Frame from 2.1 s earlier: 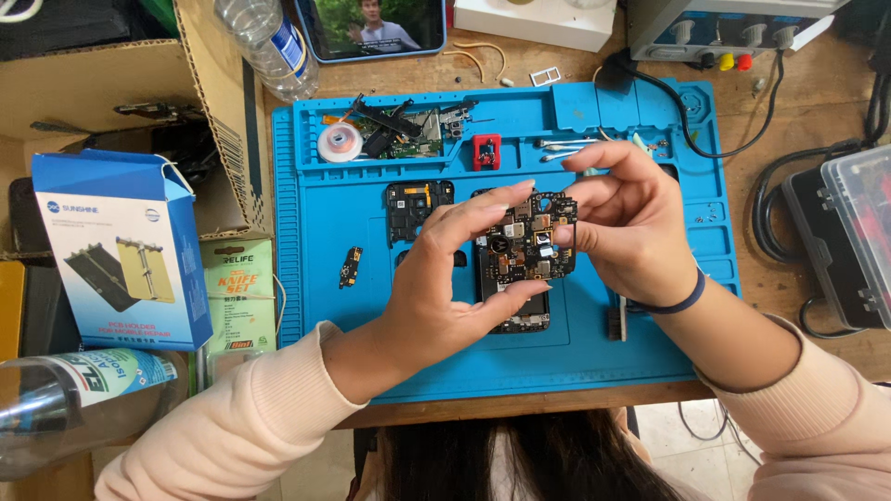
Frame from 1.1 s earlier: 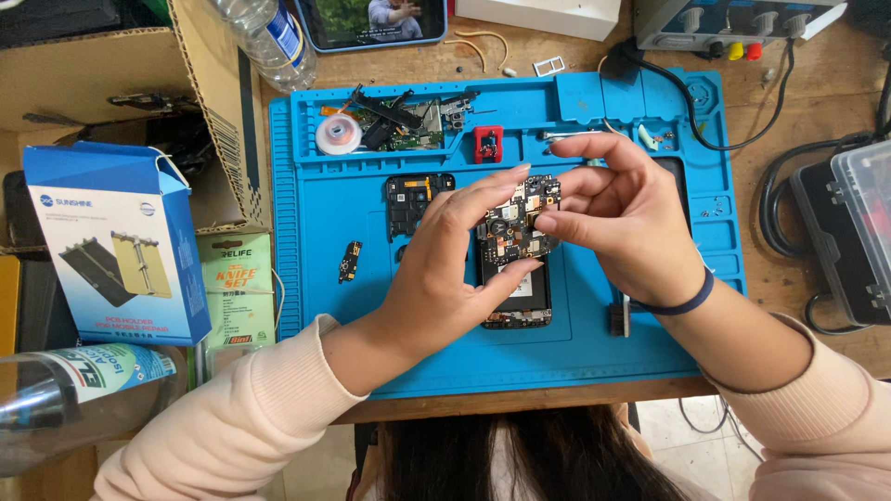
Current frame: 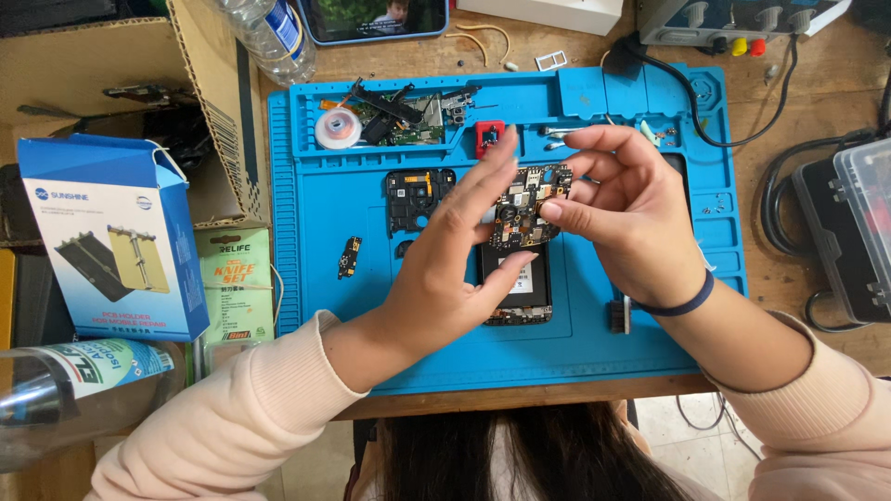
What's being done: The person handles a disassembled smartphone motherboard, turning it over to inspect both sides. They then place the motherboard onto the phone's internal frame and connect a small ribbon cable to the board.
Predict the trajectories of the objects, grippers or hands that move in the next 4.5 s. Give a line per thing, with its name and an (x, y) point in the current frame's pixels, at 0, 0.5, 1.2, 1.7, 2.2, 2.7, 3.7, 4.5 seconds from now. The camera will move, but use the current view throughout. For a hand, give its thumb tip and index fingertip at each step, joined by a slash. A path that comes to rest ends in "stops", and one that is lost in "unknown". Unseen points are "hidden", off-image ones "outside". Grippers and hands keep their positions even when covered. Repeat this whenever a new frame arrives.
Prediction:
smartphone motherboard: (530, 206) (518, 217) (513, 221) (502, 216) (510, 218) (510, 219) (513, 225) (517, 197)
left hand: (529, 258)/(515, 172) (536, 251)/(529, 219) (524, 244)/(519, 237) (514, 237)/(517, 220) (523, 243)/(519, 235) (521, 244)/(526, 229) (522, 247)/(515, 241) (483, 217)/(529, 207)
right hand: (552, 214)/(574, 145) (538, 226)/(568, 177) (536, 225)/(568, 182) (553, 206)/(556, 174) (536, 227)/(563, 188) (536, 230)/(564, 191) (536, 231)/(564, 189) (557, 198)/(563, 177)

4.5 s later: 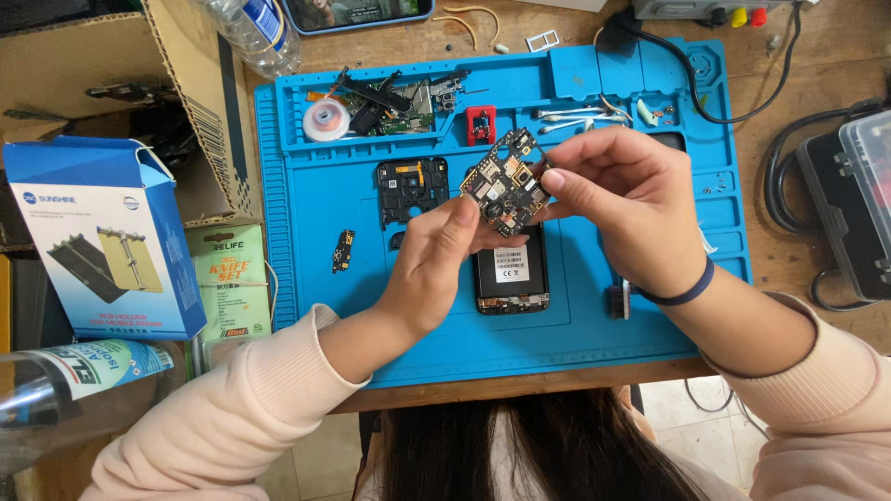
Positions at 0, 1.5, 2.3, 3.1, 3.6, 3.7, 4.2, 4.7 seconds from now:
left hand: (471, 205)/(520, 193) (499, 217)/(503, 194) (503, 218)/(503, 195) (493, 208)/(490, 196) (493, 210)/(501, 196) (494, 209)/(504, 197) (498, 218)/(504, 207) (502, 222)/(507, 202)
right hand: (549, 182)/(554, 160) (528, 217)/(538, 179) (525, 220)/(533, 183) (532, 207)/(550, 183) (519, 212)/(516, 206) (523, 208)/(520, 206) (527, 209)/(528, 212) (529, 203)/(532, 201)

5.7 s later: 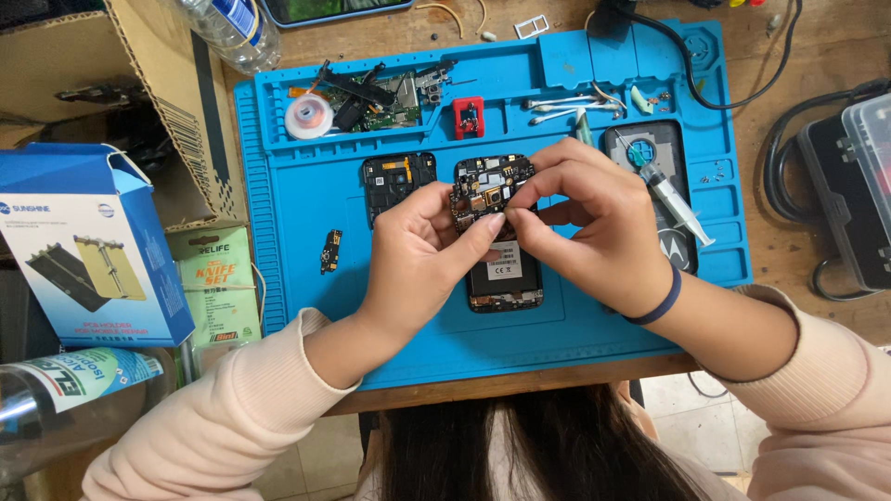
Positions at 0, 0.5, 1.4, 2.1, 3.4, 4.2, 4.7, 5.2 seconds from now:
smartphone motherboard: (491, 199) (490, 204) (497, 198) (491, 215) (511, 211) (504, 192) (500, 177) (501, 170)
left hand: (497, 224)/(493, 202) (492, 224)/(492, 196) (495, 219)/(481, 221) (499, 229)/(499, 196) (518, 242)/(512, 217) (513, 238)/(506, 194) (495, 219)/(492, 176) (474, 186)/(479, 165)
right hand: (514, 209)/(519, 206) (521, 228)/(550, 195) (520, 208)/(565, 173) (531, 206)/(551, 180) (519, 216)/(550, 149) (513, 215)/(528, 149) (533, 195)/(533, 136) (534, 168)/(538, 156)

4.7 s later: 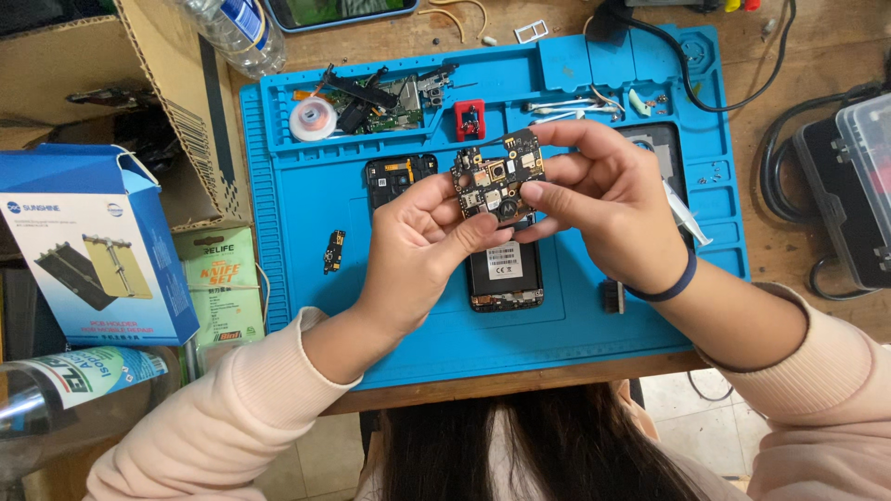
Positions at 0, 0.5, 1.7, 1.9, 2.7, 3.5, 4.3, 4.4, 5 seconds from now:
left hand: (494, 219)/(491, 177) (474, 188)/(479, 167) (463, 197)/(468, 158) (462, 196)/(467, 155) (462, 197)/(468, 156) (466, 207)/(474, 153) (473, 218)/(474, 159) (473, 219)/(474, 161) (473, 217)/(474, 168)
right hand: (531, 196)/(531, 139) (532, 170)/(536, 158) (535, 159)/(518, 147) (532, 166)/(518, 150) (525, 184)/(517, 150) (525, 188)/(518, 154) (525, 193)/(514, 156) (522, 196)/(512, 155) (499, 214)/(514, 166)

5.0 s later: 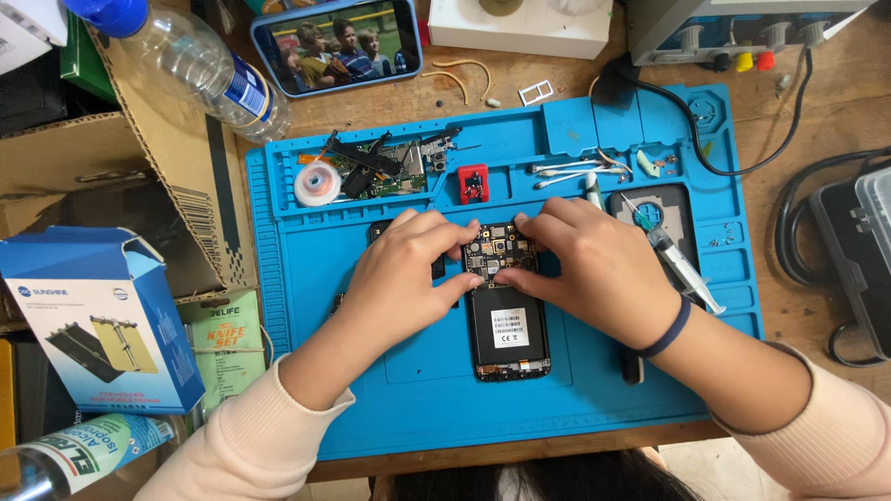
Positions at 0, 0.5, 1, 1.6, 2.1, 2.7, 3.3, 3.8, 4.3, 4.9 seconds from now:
smartphone motherboard: (498, 255) (500, 260) (503, 258) (501, 258) (499, 260) (500, 263) (499, 264) (502, 278) stops
small narrow circuit board: (340, 302) (340, 302) (340, 302) (340, 302) (340, 302) (340, 302) (399, 304) (478, 307) (523, 370) (528, 359)
left hand: (478, 280)/(480, 230) (477, 286)/(476, 233) (478, 284)/(475, 237) (483, 283)/(474, 235) (477, 285)/(475, 234) (352, 258)/(353, 259) (356, 308)/(333, 308) (469, 303)/(468, 302) (497, 395)/(495, 391) (503, 379)/(499, 383)
right hand: (504, 277)/(520, 228) (514, 252)/(522, 228) (524, 278)/(522, 231) (519, 278)/(522, 229) (526, 272)/(526, 231) (542, 268)/(545, 249) (527, 276)/(531, 254) (505, 355)/(484, 291) (556, 400)/(544, 361) (547, 382)/(543, 350)

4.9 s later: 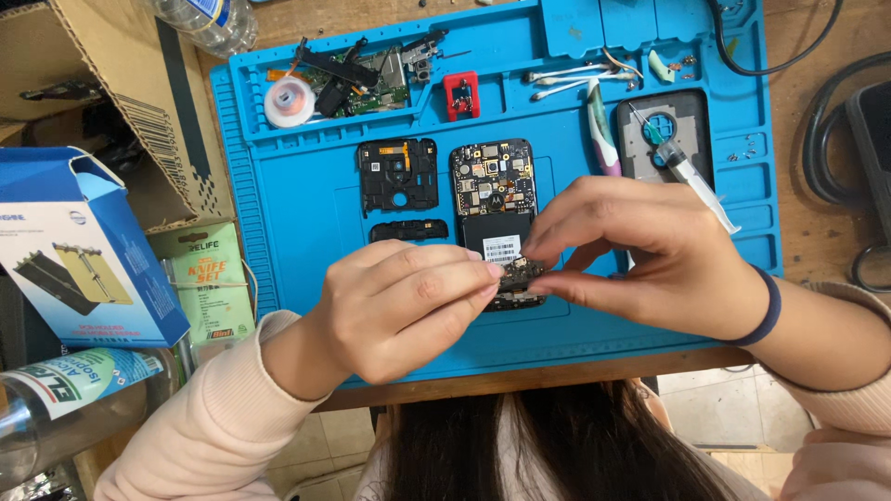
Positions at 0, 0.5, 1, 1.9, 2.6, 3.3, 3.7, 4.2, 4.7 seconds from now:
small narrow circuit board: (518, 271) (514, 259) (515, 255) (520, 259) (534, 301) (523, 281) (527, 280) (524, 296) (519, 292)
left hand: (489, 290)/(484, 295) (495, 264)/(491, 229) (502, 279)/(484, 250) (507, 296)/(480, 279) (516, 294)/(494, 287) (511, 292)/(480, 293) (498, 330)/(458, 288) (482, 327)/(460, 272) (489, 305)/(464, 259)
right hand: (537, 294)/(533, 259) (543, 264)/(550, 249) (554, 252)/(555, 236) (554, 239)/(544, 220) (523, 290)/(504, 237) (532, 315)/(514, 272) (548, 282)/(534, 263) (560, 299)/(533, 278) (550, 304)/(549, 291)

